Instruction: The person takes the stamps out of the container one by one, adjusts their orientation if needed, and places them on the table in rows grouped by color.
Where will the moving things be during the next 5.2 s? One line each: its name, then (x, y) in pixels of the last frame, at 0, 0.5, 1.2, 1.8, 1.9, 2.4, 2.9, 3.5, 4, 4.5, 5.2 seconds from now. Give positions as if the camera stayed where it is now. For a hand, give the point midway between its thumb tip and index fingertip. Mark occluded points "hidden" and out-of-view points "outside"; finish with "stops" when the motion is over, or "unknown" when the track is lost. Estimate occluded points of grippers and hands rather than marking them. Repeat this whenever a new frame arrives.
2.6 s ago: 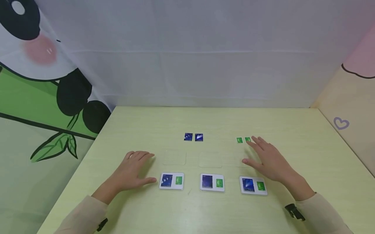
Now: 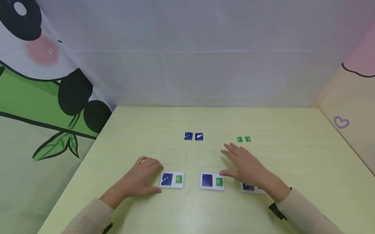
right hand: (215, 161) (209, 162) (203, 165) (197, 167) (195, 168) (190, 168) (188, 166) (187, 167) (184, 167) (179, 169) (175, 170)

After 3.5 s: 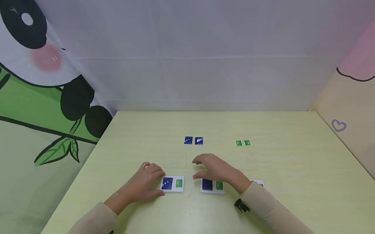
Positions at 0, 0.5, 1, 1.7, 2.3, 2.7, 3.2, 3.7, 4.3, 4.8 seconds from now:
right hand: (187, 170) (185, 170) (180, 172) (176, 174) (172, 176) (169, 177) (166, 177) (165, 180) stops

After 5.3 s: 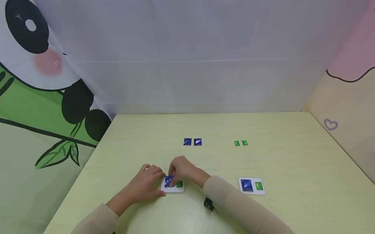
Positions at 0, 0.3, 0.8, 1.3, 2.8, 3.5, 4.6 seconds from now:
blue stamp with white spots: (169, 181) (169, 181) (169, 181) (170, 181) (173, 175) (176, 172) (179, 168)
right hand: (165, 181) (165, 180) (165, 178) (166, 176) (170, 170) (172, 167) (175, 162)

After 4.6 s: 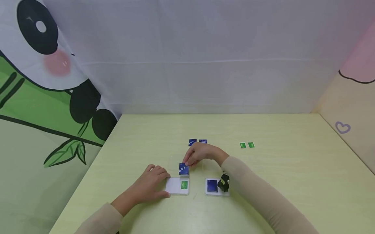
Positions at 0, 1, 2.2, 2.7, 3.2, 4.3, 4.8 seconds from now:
blue stamp with white spots: (184, 169) (181, 167) (181, 163) (185, 156) (187, 152) (183, 154) (181, 151)
left hand: (165, 185) (163, 187) (164, 187) (170, 182) (173, 178) (166, 185) (165, 186)
right hand: (180, 164) (177, 162) (178, 158) (182, 152) (184, 148) (181, 149) (179, 147)

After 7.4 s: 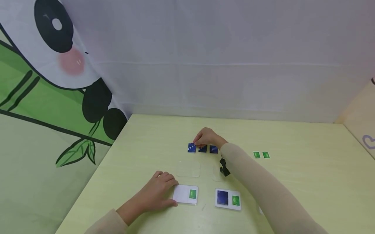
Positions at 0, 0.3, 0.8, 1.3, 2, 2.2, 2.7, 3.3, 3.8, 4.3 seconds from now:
right hand: (189, 144) (189, 143) (191, 143) (190, 143) (191, 143) (191, 144) (193, 147) (195, 150) (196, 153) (198, 155)

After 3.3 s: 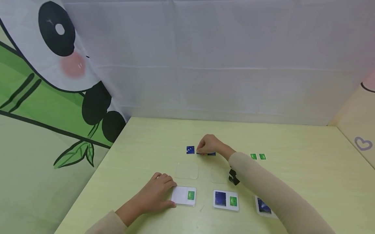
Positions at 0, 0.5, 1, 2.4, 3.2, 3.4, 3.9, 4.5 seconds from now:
right hand: (192, 152) (194, 155) (196, 157) (198, 166) (197, 174) (196, 175) (195, 180) (192, 183)

